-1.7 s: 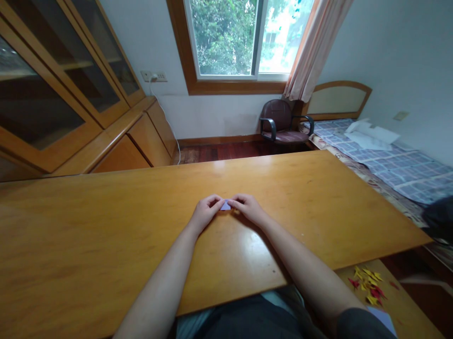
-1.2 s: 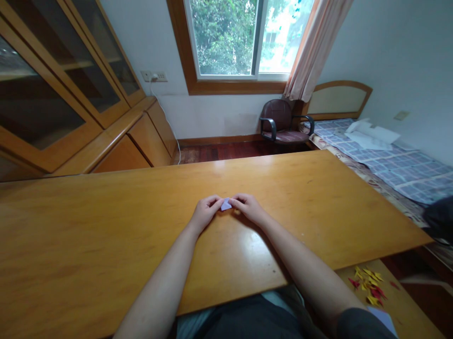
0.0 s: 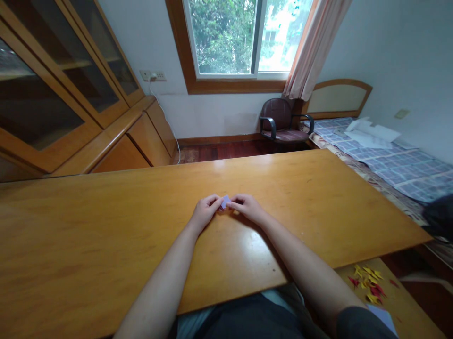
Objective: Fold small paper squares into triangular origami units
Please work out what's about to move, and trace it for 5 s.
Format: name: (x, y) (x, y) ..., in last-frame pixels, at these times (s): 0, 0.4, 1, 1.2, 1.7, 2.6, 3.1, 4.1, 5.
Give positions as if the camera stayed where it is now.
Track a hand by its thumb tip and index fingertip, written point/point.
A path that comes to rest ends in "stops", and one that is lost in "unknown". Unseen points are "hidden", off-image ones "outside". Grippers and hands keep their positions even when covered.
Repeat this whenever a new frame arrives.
left hand: (223, 200)/(224, 207) (224, 199)/(225, 207) (222, 198)/(224, 207) (222, 197)/(224, 207) (225, 203)/(228, 200) (224, 200)/(226, 198) (224, 199)/(225, 204) (226, 200)/(227, 204) (228, 205)/(228, 210)

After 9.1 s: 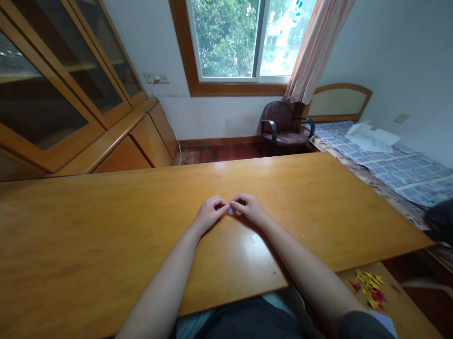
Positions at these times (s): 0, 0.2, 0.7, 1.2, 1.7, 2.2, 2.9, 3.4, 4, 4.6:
small purple origami paper: (231, 209) (229, 207) (229, 202) (227, 202) (227, 204) (227, 199) stops
left hand: (229, 206)/(229, 210) (228, 203)/(226, 207) (227, 203)/(227, 204) (224, 201)/(225, 203) (224, 201)/(224, 204) (223, 198)/(225, 201) stops
right hand: (231, 203)/(231, 206) (232, 203)/(232, 205) (234, 200)/(234, 202) (232, 203)/(232, 205) (229, 209)/(229, 211) (230, 204)/(231, 207) (231, 202)/(230, 202) (231, 203)/(233, 196) (233, 204)/(233, 202) (234, 203)/(233, 202)

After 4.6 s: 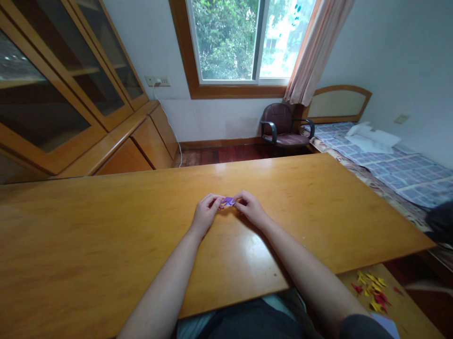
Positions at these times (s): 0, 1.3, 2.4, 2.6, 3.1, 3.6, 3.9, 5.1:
left hand: (222, 199)/(225, 202) (226, 205)/(229, 202) (222, 205)/(226, 204) (222, 202)/(225, 202) (221, 198)/(222, 198) (224, 201)/(225, 197) (225, 202)/(225, 196) (219, 199)/(219, 193)
right hand: (234, 204)/(234, 203) (234, 205)/(231, 205) (230, 211)/(231, 205) (233, 205)/(232, 201) (235, 201)/(235, 194) (236, 197)/(236, 197) (236, 196)/(237, 197) (233, 207)/(229, 201)

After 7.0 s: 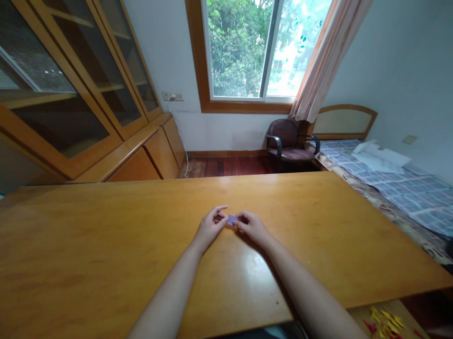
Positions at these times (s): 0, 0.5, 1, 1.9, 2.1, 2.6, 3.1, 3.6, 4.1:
left hand: (227, 218)/(227, 209) (230, 219)/(232, 219) stops

